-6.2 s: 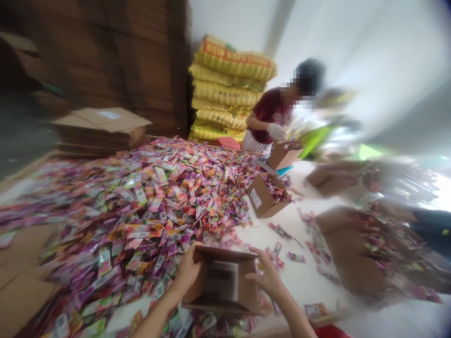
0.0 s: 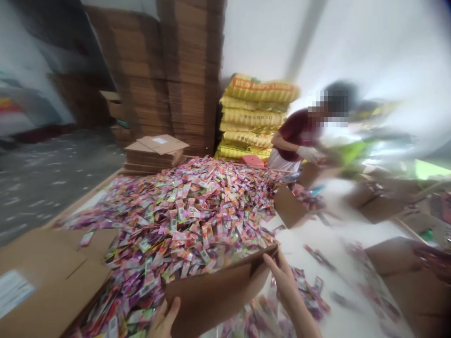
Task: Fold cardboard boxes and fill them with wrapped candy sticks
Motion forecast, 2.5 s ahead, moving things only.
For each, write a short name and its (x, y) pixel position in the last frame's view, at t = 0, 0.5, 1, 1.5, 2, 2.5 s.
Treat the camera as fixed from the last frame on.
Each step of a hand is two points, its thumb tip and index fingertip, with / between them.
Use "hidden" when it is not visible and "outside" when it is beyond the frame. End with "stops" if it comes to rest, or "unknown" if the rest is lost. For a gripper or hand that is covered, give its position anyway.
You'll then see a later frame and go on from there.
brown cardboard box: (220, 291) (260, 295) (260, 299) (253, 301) (260, 308) (256, 317)
left hand: (176, 295)/(177, 291) (218, 320)/(234, 295) (243, 328)/(246, 294) (233, 297)/(225, 288) (231, 297)/(222, 274) (233, 298)/(224, 273)
right hand: (267, 254)/(268, 242) (292, 269)/(298, 264) (286, 289)/(280, 268) (270, 293)/(262, 268) (285, 291)/(275, 286) (278, 298)/(268, 285)

